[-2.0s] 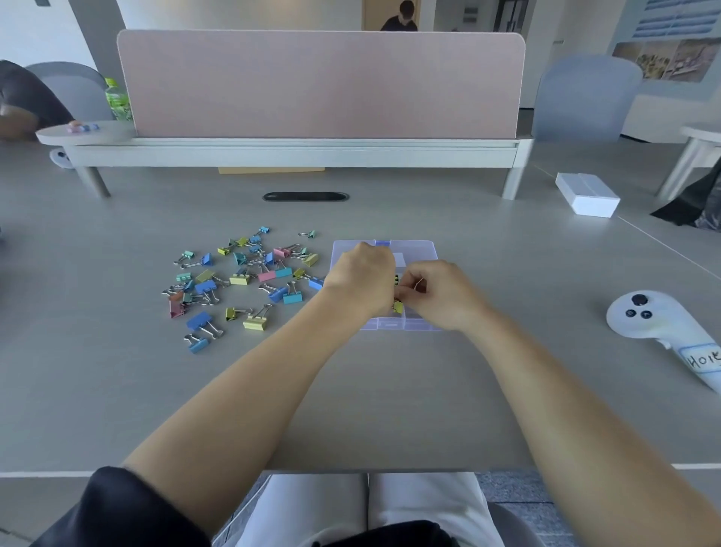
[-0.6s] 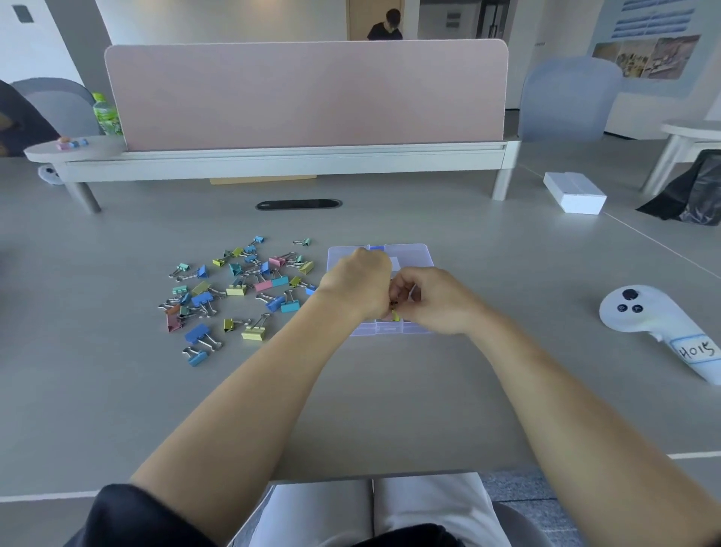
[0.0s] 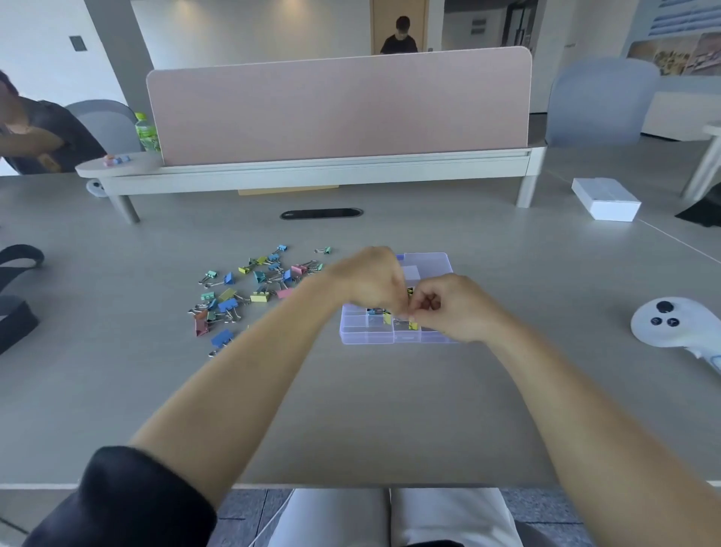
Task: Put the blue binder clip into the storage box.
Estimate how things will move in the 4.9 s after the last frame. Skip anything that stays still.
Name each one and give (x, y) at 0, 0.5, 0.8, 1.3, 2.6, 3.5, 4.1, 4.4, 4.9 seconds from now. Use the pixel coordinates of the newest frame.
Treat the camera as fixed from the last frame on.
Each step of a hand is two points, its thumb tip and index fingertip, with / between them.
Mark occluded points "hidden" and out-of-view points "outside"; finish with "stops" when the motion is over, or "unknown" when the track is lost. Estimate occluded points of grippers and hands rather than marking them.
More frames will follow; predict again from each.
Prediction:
translucent purple storage box: (398, 298) (398, 298) (398, 298) (398, 298) (398, 298) (402, 291) (389, 291) (382, 296) (386, 296)
small blue binder clip: (274, 257) (319, 277) (349, 290) (402, 313) hidden hidden (376, 317) (375, 324) (375, 324)
left hand: (404, 312)/(391, 308) (266, 269)/(279, 267) (271, 254)/(282, 257) (396, 316)/(406, 313) (381, 300)/(388, 306) (383, 302)/(387, 308) (310, 259)/(320, 256) (259, 286)/(276, 265) (265, 288)/(277, 270)
right hand: (410, 314)/(414, 318) (404, 315)/(404, 319) (404, 315)/(404, 319) (402, 313)/(408, 319) (412, 313)/(406, 322) (406, 315)/(397, 324) (393, 317)/(397, 331) (379, 315)/(401, 334) (385, 303)/(409, 326)

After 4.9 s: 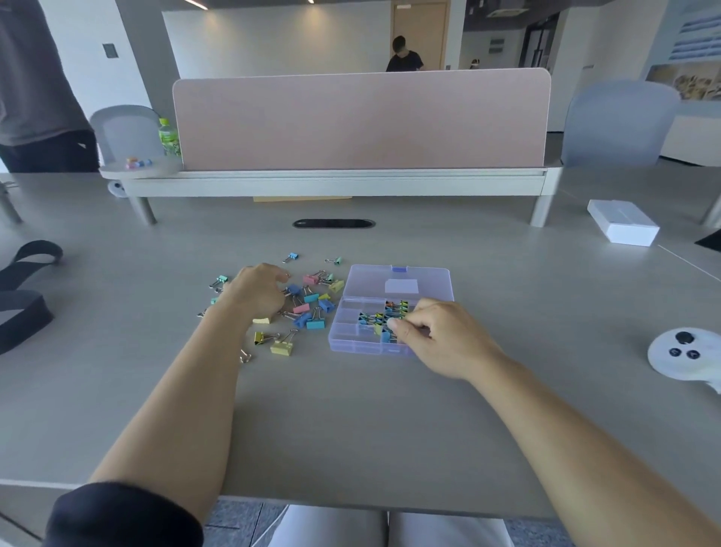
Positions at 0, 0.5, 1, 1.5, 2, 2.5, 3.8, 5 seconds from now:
small mint green binder clip: (223, 279) hidden hidden hidden (260, 249) (390, 312) (393, 340) (393, 345)
left hand: (275, 295)/(287, 278) (245, 267)/(245, 258) (227, 285)/(235, 285) (230, 288)/(260, 289) (265, 246)/(269, 233) (390, 319)/(383, 317) (385, 327)/(398, 297) (216, 315)/(211, 319)
right hand: (394, 317)/(417, 342) (393, 320)/(418, 345) (386, 327)/(410, 350) (386, 327)/(410, 350) (402, 300)/(395, 348) (404, 294)/(392, 335) (397, 333)/(391, 332) (421, 328)/(396, 343)

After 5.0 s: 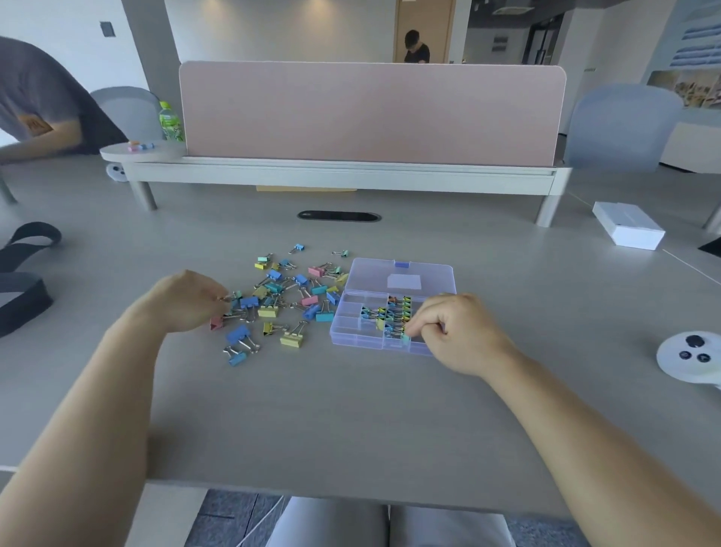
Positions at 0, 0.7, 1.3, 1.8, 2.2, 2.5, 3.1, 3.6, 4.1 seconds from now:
left hand: (223, 304)/(217, 308) (235, 293)/(241, 282) (217, 288)/(236, 284) (286, 260)/(305, 250) (399, 319)/(404, 316) (391, 324)/(402, 325) (396, 321)/(401, 323) (315, 283)/(326, 285) (244, 283)/(254, 286)
right hand: (433, 324)/(407, 338) (431, 321)/(405, 335) (431, 323)/(407, 336) (430, 321)/(408, 336) (427, 321)/(408, 335) (427, 322)/(408, 336) (416, 328)/(398, 336) (403, 335)/(392, 340) (401, 332)/(393, 339)

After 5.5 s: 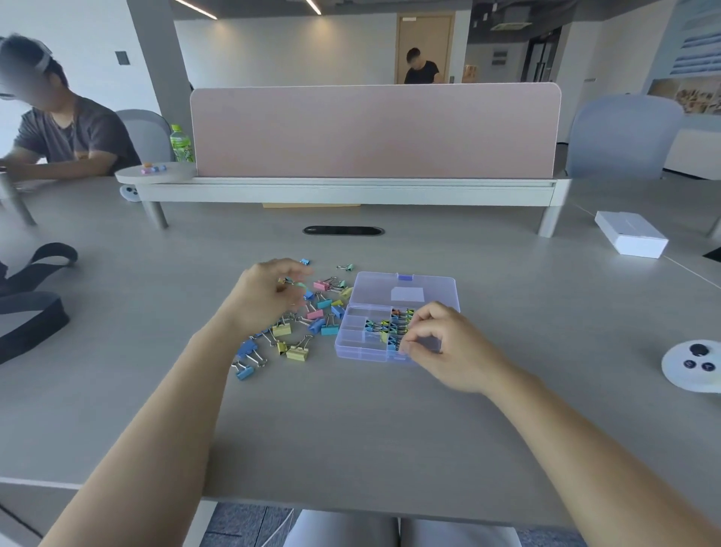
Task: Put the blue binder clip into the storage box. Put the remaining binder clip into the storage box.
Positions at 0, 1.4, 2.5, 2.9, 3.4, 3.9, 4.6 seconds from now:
small mint green binder clip: (295, 283) (395, 329) (405, 346) (406, 349) (408, 355) hidden hidden
left hand: (297, 289)/(313, 274) (394, 331)/(410, 294) (391, 344)/(400, 320) (394, 338)/(405, 320) (388, 338)/(403, 319) (334, 273)/(342, 270) (336, 281)/(347, 276)
right hand: (401, 344)/(399, 355) (404, 328)/(393, 326) (413, 346)/(405, 351) (412, 348)/(403, 351) (443, 340)/(405, 352) (432, 338)/(405, 353) (428, 337)/(404, 352)

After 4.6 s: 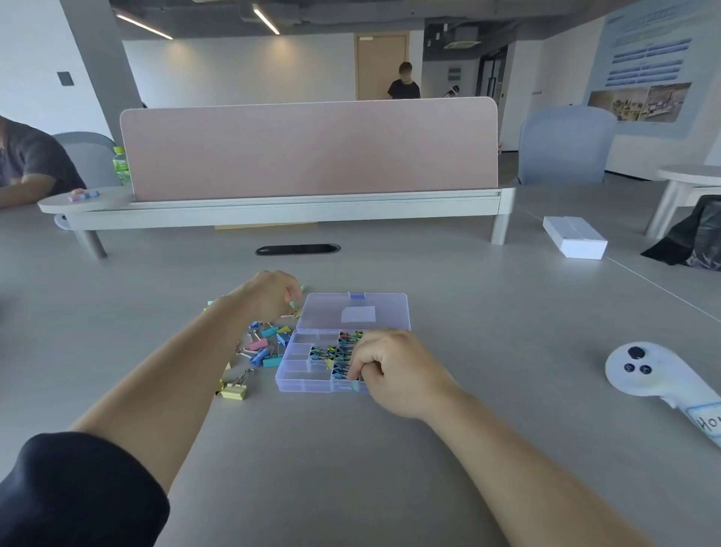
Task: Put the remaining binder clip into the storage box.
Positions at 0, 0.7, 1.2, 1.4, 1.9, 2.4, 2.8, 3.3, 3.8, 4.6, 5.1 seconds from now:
translucent purple storage box: (349, 342) (349, 342) (349, 342) (349, 342) (349, 342) (346, 343) (354, 346) (351, 344) (353, 344) (361, 346) (364, 343)
mint green binder clip: (296, 301) (298, 289) (302, 326) (302, 326) (303, 329) (303, 329) (309, 332) (309, 332) (309, 332) (319, 339) (323, 335)
left hand: (285, 305)/(297, 299) (295, 290)/(301, 278) (297, 331)/(305, 315) (298, 332)/(304, 315) (299, 333)/(304, 319) (301, 334)/(305, 321) (306, 337)/(310, 324) (306, 337)/(310, 324) (304, 341)/(309, 321) (310, 343)/(315, 325) (307, 335)/(317, 313)
right hand: (374, 361)/(349, 380) (341, 369)/(337, 362) (337, 366)/(367, 384) (351, 358)/(385, 377) (359, 353)/(394, 368) (344, 366)/(349, 380) (332, 373)/(332, 360) (343, 364)/(346, 373) (384, 351)/(358, 358) (338, 355)/(331, 345) (370, 346)/(351, 336)

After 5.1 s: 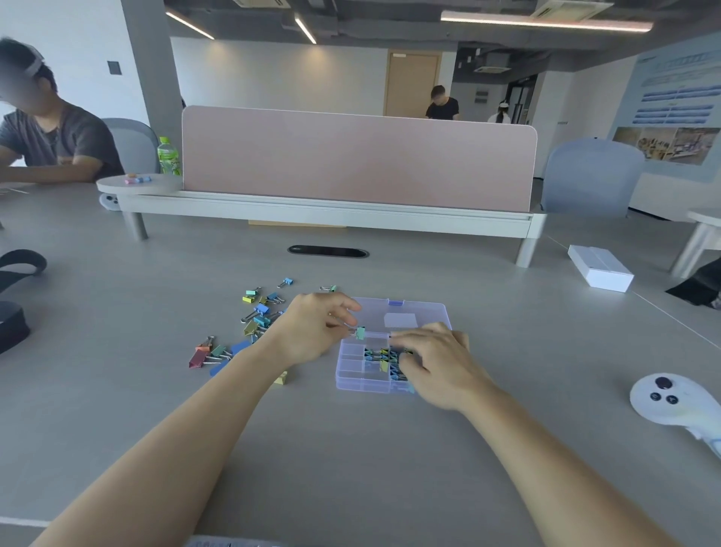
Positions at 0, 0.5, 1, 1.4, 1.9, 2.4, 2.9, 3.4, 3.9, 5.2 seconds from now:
mint green binder clip: (360, 333) (358, 338) (362, 340) (357, 345) (360, 349) (364, 354) (364, 354) hidden hidden hidden
left hand: (346, 331)/(356, 312) (345, 331)/(359, 309) (356, 334)/(359, 303) (346, 340)/(354, 327) (345, 334)/(361, 321) (358, 336)/(358, 335) (348, 340)/(360, 345) (350, 337)/(359, 333) (345, 330)/(347, 335) (253, 305)/(248, 311)
right hand: (405, 348)/(386, 337) (413, 352)/(398, 345) (365, 327)/(363, 334) (358, 340)/(356, 345) (362, 338)/(358, 346) (367, 338)/(363, 344) (365, 339)/(365, 347) (365, 342)/(373, 365) (362, 347)/(362, 355) (368, 348)/(367, 359)

